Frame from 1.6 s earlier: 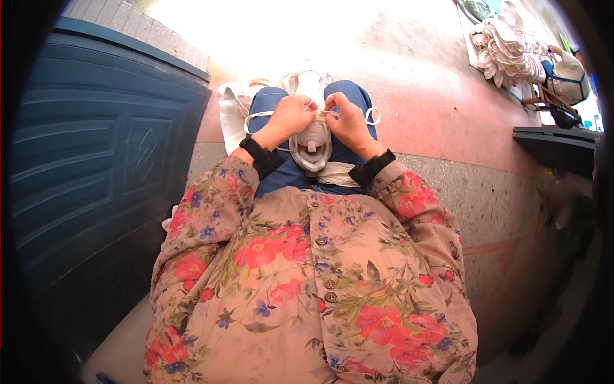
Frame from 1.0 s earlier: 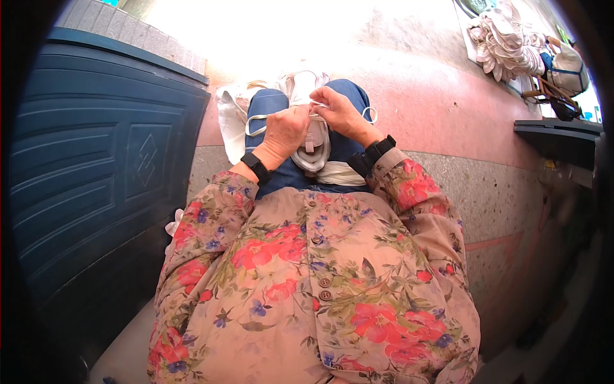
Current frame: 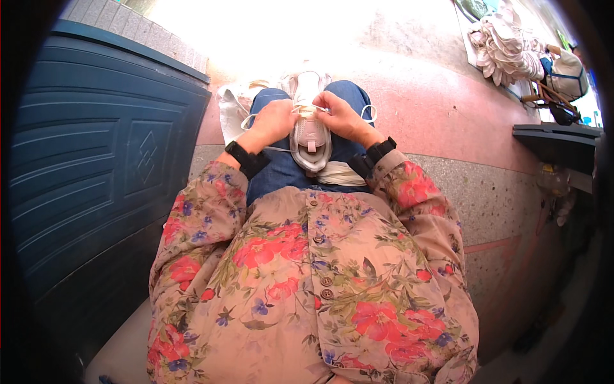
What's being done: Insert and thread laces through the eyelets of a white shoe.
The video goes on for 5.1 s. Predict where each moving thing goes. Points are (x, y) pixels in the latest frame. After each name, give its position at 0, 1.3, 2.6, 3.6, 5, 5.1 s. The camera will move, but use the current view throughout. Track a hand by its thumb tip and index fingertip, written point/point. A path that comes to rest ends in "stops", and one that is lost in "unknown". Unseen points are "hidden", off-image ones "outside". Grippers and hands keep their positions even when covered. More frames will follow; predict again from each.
left hand: (296, 113)/(287, 111) (254, 132)/(256, 122) (293, 110)/(287, 108) (171, 76)/(175, 72) (292, 121)/(289, 121) (294, 121)/(291, 122)
right hand: (317, 112)/(315, 104) (329, 115)/(330, 112) (330, 124)/(334, 125) (403, 116)/(400, 115) (332, 124)/(330, 122) (331, 124)/(331, 122)

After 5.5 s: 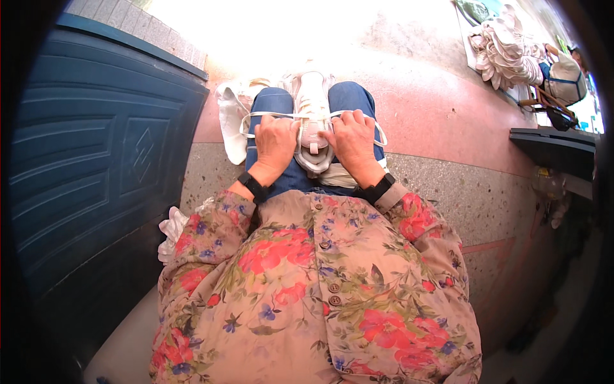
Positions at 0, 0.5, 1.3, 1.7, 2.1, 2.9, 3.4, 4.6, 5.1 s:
white shoelace: (313, 115) (332, 113) (340, 113) (335, 118) (301, 114) (327, 107) (323, 104) (311, 117) (317, 116)
left hand: (299, 127)/(293, 127) (326, 103)/(325, 92) (344, 100)/(335, 92) (295, 98)/(299, 85) (285, 115)/(283, 117) (313, 101)/(312, 92) (304, 72)/(308, 80) (287, 133)/(287, 134) (302, 135)/(299, 136)
right hand: (330, 130)/(337, 127) (334, 127)/(333, 120) (437, 65)/(440, 64) (526, 90)/(508, 74) (307, 129)/(311, 128) (461, 66)/(445, 64) (442, 20)/(426, 9) (334, 133)/(335, 129) (339, 127)/(341, 125)

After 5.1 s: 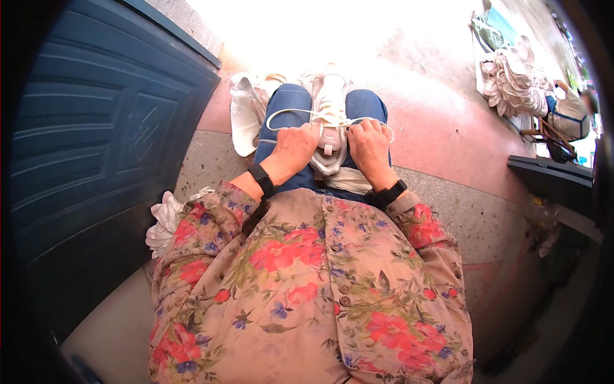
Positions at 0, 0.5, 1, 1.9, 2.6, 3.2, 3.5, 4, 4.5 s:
white shoelace: (330, 120) (330, 120) (337, 117) (332, 135) (332, 135) hidden hidden hidden hidden
white shoe upper: (245, 113) (245, 113) (245, 113) (234, 105) (293, 116) (356, 118) (344, 127) (343, 120) (348, 123)
left hand: (314, 136)/(310, 136) (315, 139)/(317, 135) (331, 122)/(332, 121) (207, 107)/(203, 112) (263, 129)/(272, 131) (332, 166)/(346, 154) (321, 176)/(332, 168) (324, 171)/(337, 161) (334, 141)/(353, 119)
right hand: (350, 134)/(353, 132) (345, 142)/(345, 132) (349, 124)/(349, 122) (354, 109)/(355, 99) (316, 97)/(302, 93) (400, 102)/(390, 101) (365, 143)/(334, 150) (363, 157)/(357, 146) (370, 136)/(370, 132)

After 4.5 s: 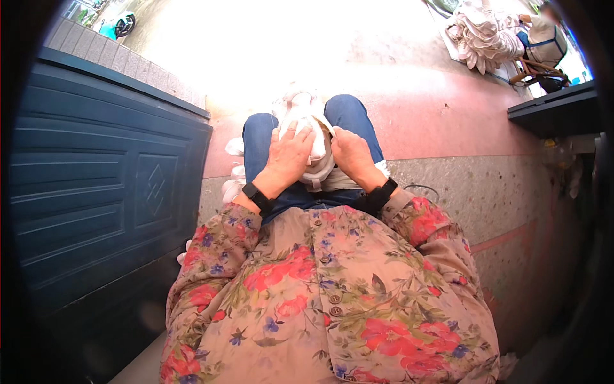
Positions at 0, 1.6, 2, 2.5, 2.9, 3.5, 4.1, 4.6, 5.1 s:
white shoe upper: (310, 134) (306, 139) (306, 139) (306, 139) (310, 145) stops
white shoelace: hidden (349, 174) (355, 97) (357, 138) (318, 123) (311, 125) (305, 121) (297, 122) (302, 118)
left hand: (304, 155)/(313, 130) (343, 181)/(338, 180) (329, 120)/(336, 128) (307, 147)/(307, 152) (307, 127)/(302, 125) (307, 127)/(301, 125) (303, 127)/(299, 125) (94, 192)/(94, 189) (160, 130)/(159, 133)
right hand: (335, 139)/(335, 136) (361, 176)/(359, 175) (386, 83)/(385, 81) (312, 151)/(311, 147) (323, 123)/(324, 124) (317, 124)/(318, 125) (312, 127)/(309, 118) (460, 123)/(455, 120) (449, 98)/(441, 94)

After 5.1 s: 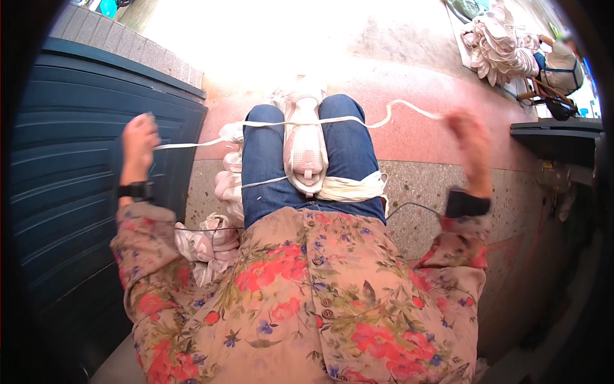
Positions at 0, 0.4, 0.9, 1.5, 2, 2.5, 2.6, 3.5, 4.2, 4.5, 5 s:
white shoelace: (305, 123) (317, 121) (310, 120) (315, 120) (316, 122) (319, 122) (316, 123) (319, 117) (308, 125) (309, 123) (304, 122)
left hand: (150, 118)/(148, 122) (315, 125)/(316, 129) (314, 123)/(314, 123) (315, 127)/(308, 127) (314, 131)/(307, 131) (288, 129)/(293, 128) (278, 128)/(284, 122) (312, 110)/(311, 110) (290, 122)/(286, 124) (294, 122)/(291, 121) (301, 124)/(293, 123)
right hand: (463, 121)/(455, 114) (330, 128)/(330, 129) (323, 125)/(323, 126) (321, 128)/(323, 128) (325, 128)/(323, 120) (398, 138)/(393, 137) (466, 150)/(463, 145) (320, 173)/(331, 176) (339, 128)/(339, 134) (320, 137)/(322, 141) (309, 128)/(312, 136)

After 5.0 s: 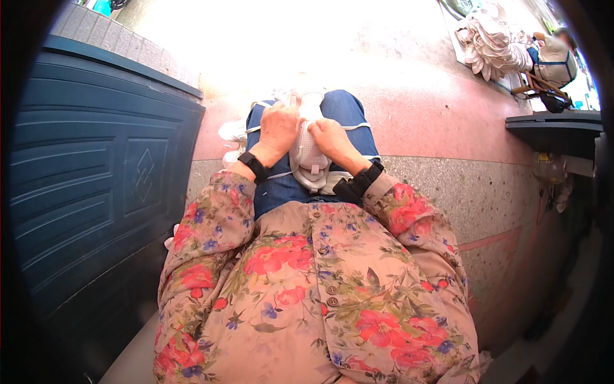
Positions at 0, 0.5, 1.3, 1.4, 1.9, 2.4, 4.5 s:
white shoelace: (307, 119) (300, 123) (299, 122) (309, 123) (324, 122) (321, 122) (315, 107)
left hand: (304, 121)/(296, 120) (297, 128)/(298, 124) (300, 131)/(301, 122) (305, 145)/(309, 134) (332, 131)/(328, 132) (317, 131)/(319, 140) (290, 113)/(291, 104)
right hand: (312, 125)/(314, 132) (308, 133)/(309, 134) (308, 131)/(311, 133) (322, 153)/(326, 156) (342, 124)/(328, 123) (325, 124)/(315, 129) unknown

